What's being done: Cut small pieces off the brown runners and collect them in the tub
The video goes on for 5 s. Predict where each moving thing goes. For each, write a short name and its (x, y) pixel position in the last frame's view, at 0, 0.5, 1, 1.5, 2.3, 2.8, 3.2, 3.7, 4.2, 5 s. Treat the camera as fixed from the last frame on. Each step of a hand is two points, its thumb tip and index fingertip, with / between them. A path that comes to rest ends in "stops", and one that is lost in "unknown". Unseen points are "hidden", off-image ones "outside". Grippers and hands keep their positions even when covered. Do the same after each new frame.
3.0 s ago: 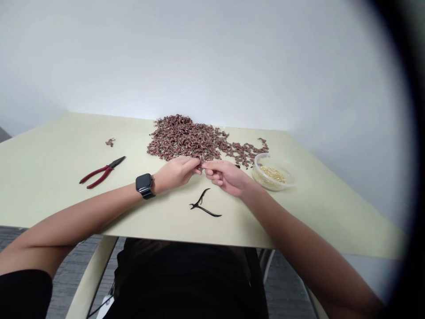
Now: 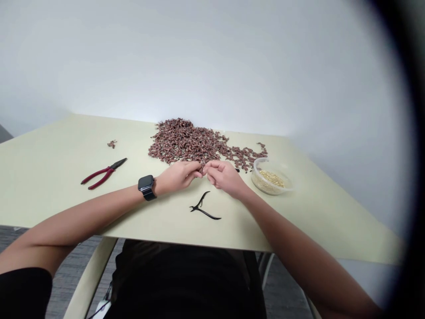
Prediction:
left hand: (200, 173)/(199, 175) (201, 174)/(199, 179) (200, 173)/(199, 177) (198, 176)/(198, 180) (200, 165)/(197, 172) (201, 167)/(195, 172) (198, 167)/(194, 175) (196, 171)/(194, 175) (196, 165)/(193, 172) (198, 169)/(195, 173)
right hand: (207, 171)/(206, 176) (207, 174)/(210, 182) (206, 173)/(209, 179) (206, 176)/(213, 184) (201, 169)/(201, 162) (200, 172)/(194, 164) (200, 172)/(196, 160) (198, 171)/(194, 174) (198, 171)/(194, 169) (198, 172)/(192, 168)

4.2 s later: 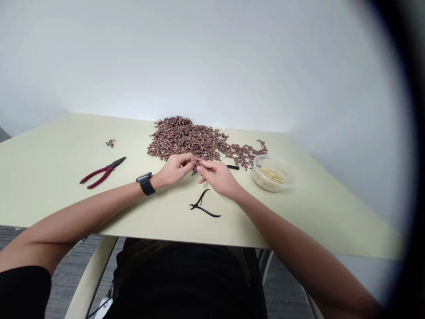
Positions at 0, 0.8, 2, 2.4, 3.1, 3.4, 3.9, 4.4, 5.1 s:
right hand: (197, 169)/(193, 166) (198, 170)/(192, 166) (195, 173)/(193, 171) (199, 168)/(201, 165) (195, 174)/(194, 175) (197, 168)/(196, 178) (198, 170)/(195, 172) (199, 169)/(195, 174) (198, 171)/(197, 178)

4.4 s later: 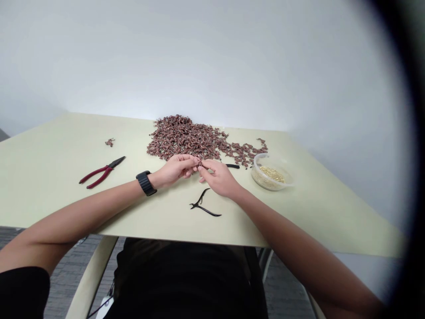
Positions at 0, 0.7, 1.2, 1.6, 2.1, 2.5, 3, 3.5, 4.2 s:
small brown piece: (199, 163) (199, 164) (200, 173) (199, 162) (199, 166) (199, 169) (197, 164) (198, 166) (199, 162)
left hand: (199, 162)/(198, 167) (199, 166)/(197, 167) (194, 174)/(195, 172) (200, 162)/(196, 168) stops
right hand: (198, 168)/(194, 173) (198, 170)/(197, 177) (198, 169)/(203, 180) (200, 169)/(201, 175) (198, 169)/(201, 179) (199, 168)/(202, 177) (200, 170)/(202, 177) (198, 169)/(202, 178) (199, 168)/(199, 173)

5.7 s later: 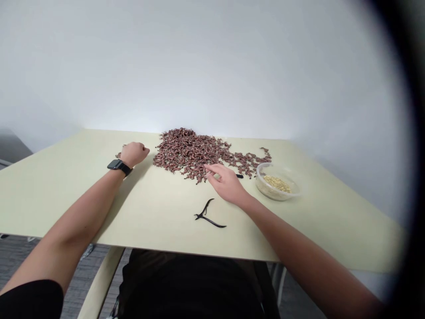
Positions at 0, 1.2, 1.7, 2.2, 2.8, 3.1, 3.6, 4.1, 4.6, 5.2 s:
small brown piece: hidden hidden hidden (174, 156) (200, 173) (205, 176) (206, 176) (205, 175) stops
left hand: (147, 149)/(142, 154) (174, 160)/(173, 158) (169, 151)/(169, 148) (177, 157)/(176, 155) (202, 173)/(200, 173) (209, 179)/(208, 177) (207, 178)/(206, 175) (210, 176)/(203, 180) (210, 177)/(205, 185) (204, 179)/(202, 184)

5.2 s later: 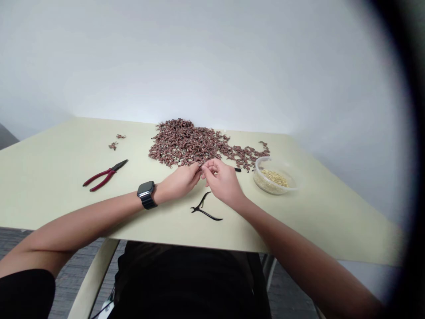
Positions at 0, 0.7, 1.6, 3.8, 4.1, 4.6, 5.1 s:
small brown piece: (201, 167) (202, 168) (202, 170) (204, 175) (204, 174) (206, 181) (207, 179)
left hand: (202, 172)/(199, 177) (203, 173)/(198, 182) (204, 172)/(198, 182) (209, 176)/(203, 182) (208, 173)/(203, 180) (211, 176)/(205, 183) (211, 176)/(207, 182)
right hand: (203, 167)/(205, 171) (207, 169)/(205, 173) (202, 167)/(207, 170) (264, 161)/(268, 162) (249, 152)/(249, 155) (210, 168)/(211, 170) (210, 171)/(208, 173)

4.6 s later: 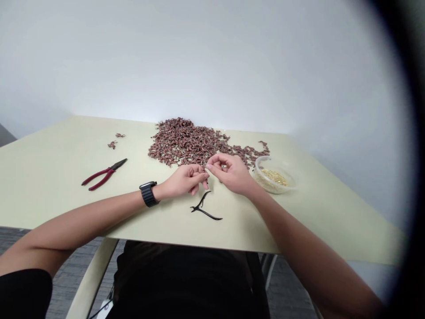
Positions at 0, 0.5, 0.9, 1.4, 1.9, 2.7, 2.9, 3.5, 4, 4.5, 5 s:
small brown piece: (206, 180) (207, 178) (205, 173) stops
left hand: (210, 175)/(205, 182) (210, 175)/(207, 181) (210, 175)/(208, 179) (207, 175)/(205, 180) (203, 178)/(197, 176) (203, 177)/(197, 176) (202, 175)/(195, 174) (206, 176)/(202, 180) (206, 177)/(202, 179) (203, 179)/(196, 178) (206, 179)/(200, 180)
right hand: (209, 167)/(210, 169) (209, 170)/(207, 172) (209, 170)/(208, 172) (208, 169)/(208, 170) (204, 169)/(208, 173) (204, 167)/(206, 171) (204, 166)/(205, 170) (206, 169)/(207, 172) (207, 169)/(207, 174) (205, 172)/(210, 175) (208, 173)/(209, 178)

